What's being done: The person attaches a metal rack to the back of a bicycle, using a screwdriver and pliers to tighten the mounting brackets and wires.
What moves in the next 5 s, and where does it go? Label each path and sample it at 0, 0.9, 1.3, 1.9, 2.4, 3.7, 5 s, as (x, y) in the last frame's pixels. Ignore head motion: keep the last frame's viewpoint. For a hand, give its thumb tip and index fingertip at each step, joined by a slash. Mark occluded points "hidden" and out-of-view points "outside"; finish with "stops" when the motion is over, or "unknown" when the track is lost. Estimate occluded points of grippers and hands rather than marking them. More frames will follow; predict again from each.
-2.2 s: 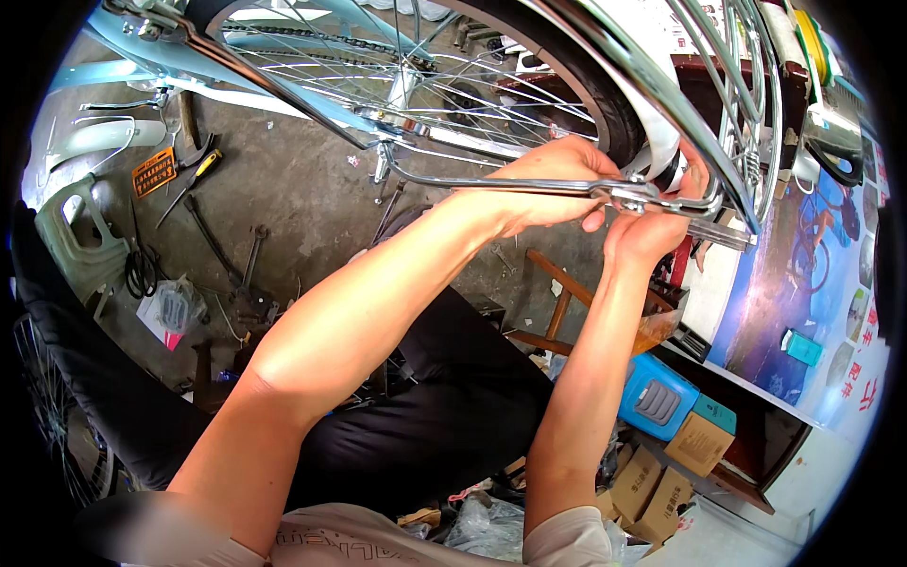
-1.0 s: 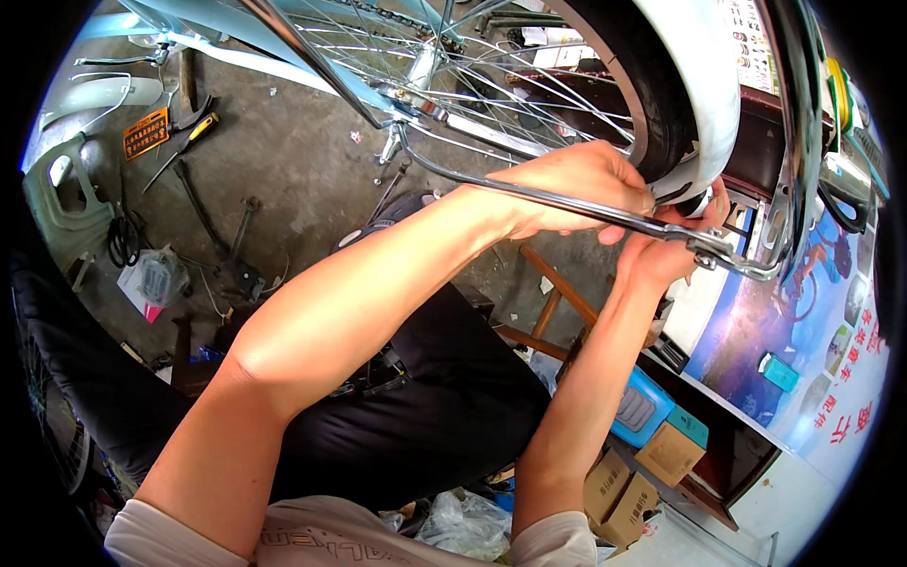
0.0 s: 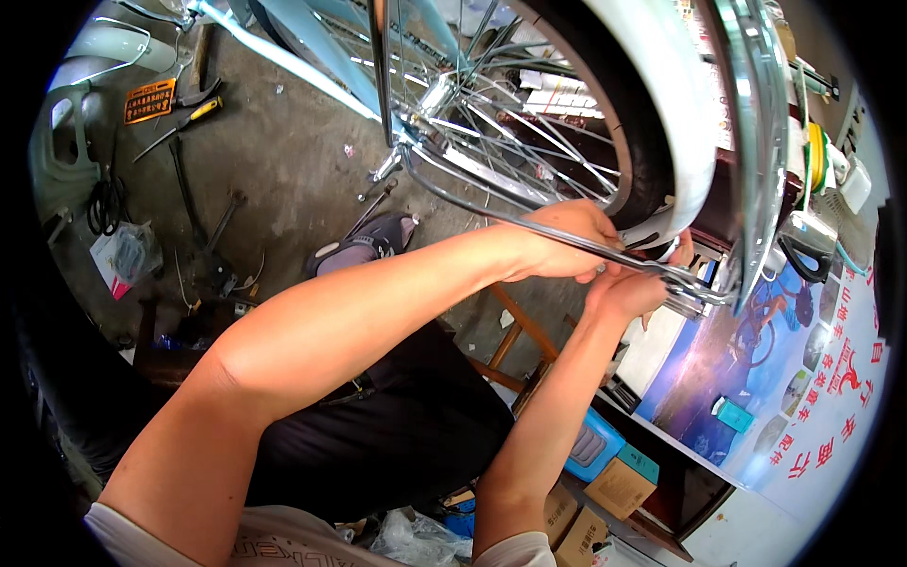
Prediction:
small dark metal wrench: (636, 244) hidden hidden (571, 237) (566, 241) (566, 229) (517, 231)
left hand: (625, 252)/(607, 275) (610, 248)/(603, 263) (613, 239)/(601, 268) (585, 228)/(573, 249) (578, 231)/(575, 245) (588, 221)/(576, 239) (535, 221)/(517, 236)
right hand: (684, 251)/(677, 224) (670, 255)/(658, 229) (679, 245)/(669, 217) (663, 249)/(644, 209) (665, 248)/(647, 204) (665, 245)/(647, 205) (622, 221)/(668, 186)

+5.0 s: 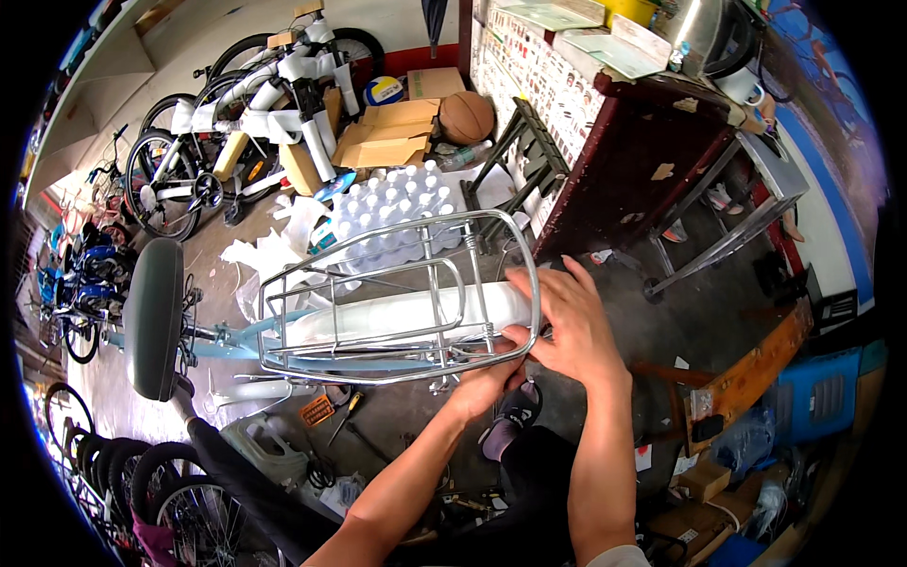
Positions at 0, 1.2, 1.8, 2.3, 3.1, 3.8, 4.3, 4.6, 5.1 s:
small dark metal wrench: (513, 366) (543, 348) (538, 346) (547, 355) (542, 357) (550, 354) (549, 345) (541, 350) (549, 345)
left hand: (518, 351)/(517, 367) (531, 348)/(547, 340) (542, 324)/(552, 329) (552, 326)/(566, 322) (551, 329)/(559, 344) (557, 334)/(570, 330) (556, 329)/(567, 335) (552, 330)/(563, 336) (556, 334)/(569, 329)
right hand: (516, 326)/(515, 279) (597, 262)/(577, 263) (590, 258)/(584, 263) (594, 254)/(584, 271) (593, 255)/(586, 277) (593, 256)/(586, 267) stops

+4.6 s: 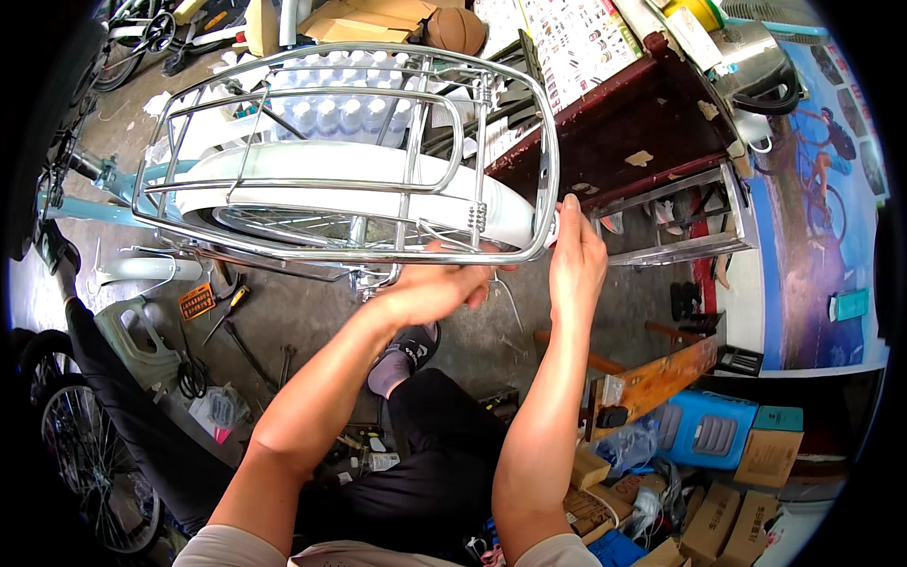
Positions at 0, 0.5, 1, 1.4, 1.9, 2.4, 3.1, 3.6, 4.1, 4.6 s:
small dark metal wrench: (482, 281) (488, 279) (477, 296) (484, 297) (499, 281) (485, 283) (497, 268) stops
left hand: (503, 261)/(509, 273) (502, 268)/(513, 268) (497, 273)/(514, 266) (499, 278)/(515, 260) (506, 281)/(519, 257) (495, 272)/(510, 262) (500, 267)/(510, 260) (497, 267)/(504, 265) (496, 262)/(498, 267) (503, 266)/(515, 265)

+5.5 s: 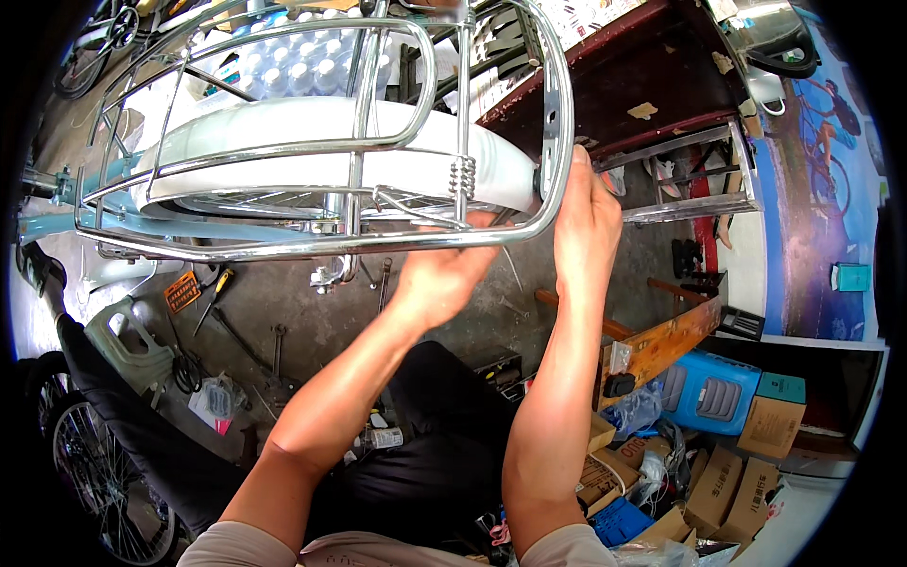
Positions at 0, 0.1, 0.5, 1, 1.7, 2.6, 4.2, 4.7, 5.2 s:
left hand: (500, 235)/(508, 238) (502, 235)/(513, 236) (507, 237)/(518, 230) (508, 233)/(514, 221) (511, 233)/(512, 220) (492, 228)/(503, 234) (490, 217)/(494, 212) (503, 219)/(503, 219) (494, 221)/(497, 221)
right hand: (581, 152)/(552, 172) (579, 152)/(550, 171) (583, 151)/(554, 168) (587, 150)/(558, 166) (590, 149)/(558, 170) (581, 150)/(551, 166) (583, 151)/(554, 163) (562, 157)/(561, 164) (561, 158)/(553, 168)

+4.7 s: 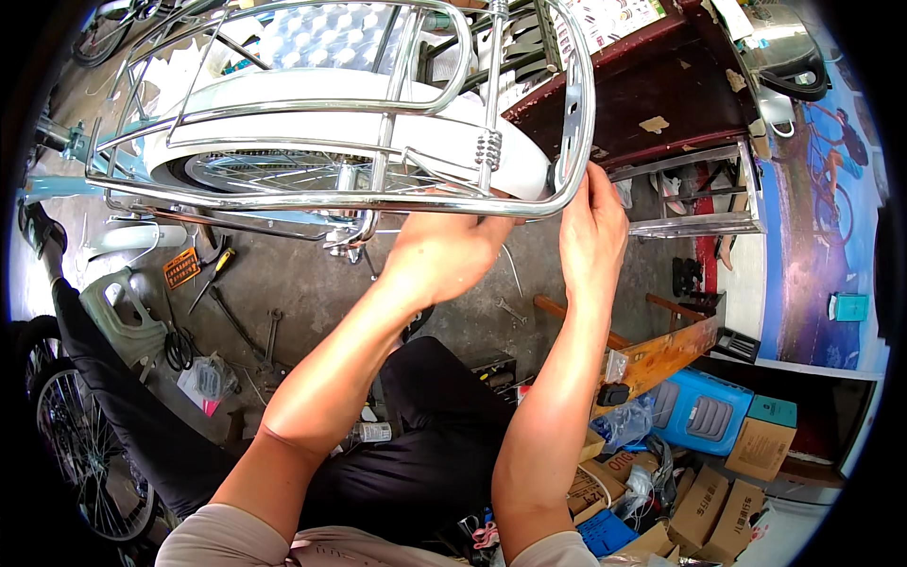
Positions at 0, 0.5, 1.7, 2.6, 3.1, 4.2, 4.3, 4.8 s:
small dark metal wrench: hidden hidden (533, 220) (542, 212) (536, 209) (541, 212) (543, 212) (542, 201)
left hand: (511, 213)/(510, 214) (502, 215)/(504, 216) (517, 221)/(527, 222) (531, 223)/(535, 220) (524, 233)/(532, 219) (534, 238)/(531, 219) (535, 238)/(532, 222) (537, 233)/(533, 209)
right hand: (573, 156)/(570, 164) (571, 157)/(563, 168) (582, 159)/(568, 170) (603, 150)/(585, 174) (609, 159)/(585, 184) (606, 152)/(580, 172) stops

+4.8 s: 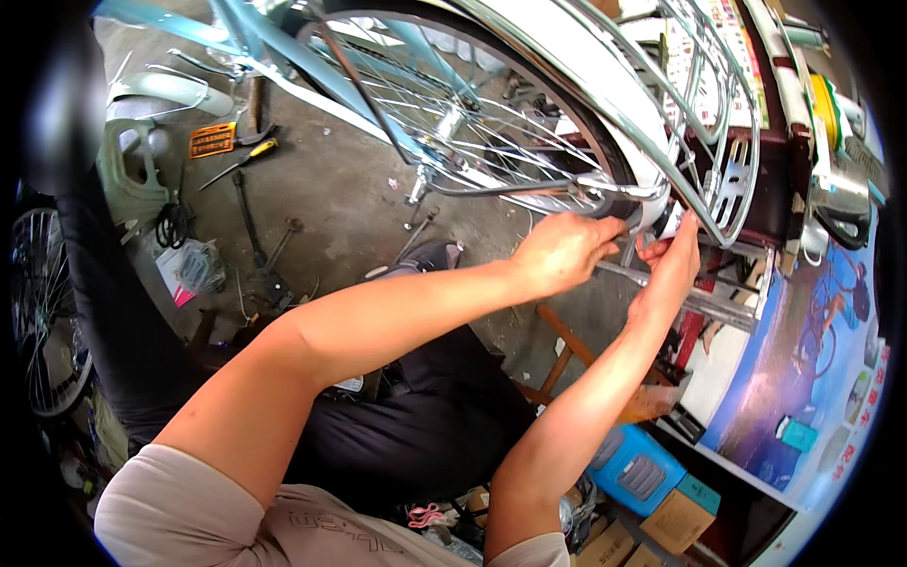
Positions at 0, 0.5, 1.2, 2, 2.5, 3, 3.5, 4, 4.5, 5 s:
small dark metal wrench: (624, 227) (319, 275) (278, 231) (241, 293) hidden hidden hidden hidden hidden hidden
orange plate with black lettering: (213, 140) (213, 140) (213, 140) (213, 140) (213, 140) (213, 140) (213, 140) (222, 152) (238, 180) (759, 241)
left hand: (608, 251)/(612, 231) (315, 291)/(308, 291) (265, 242)/(256, 236) (239, 295)/(235, 285) (233, 296)/(229, 284) (207, 240)/(203, 235) (218, 173)/(216, 151) (222, 171)/(219, 143) (239, 175)/(232, 166) (688, 219)/(682, 158)
right hand: (693, 211)/(664, 216) (703, 218)/(699, 212) (685, 216)/(683, 210) (656, 184)/(702, 172) (651, 224)/(675, 209) (351, 316)/(354, 270) (321, 310)/(319, 262) (297, 323)/(297, 274) (290, 270)/(293, 232) (679, 261)/(731, 232)

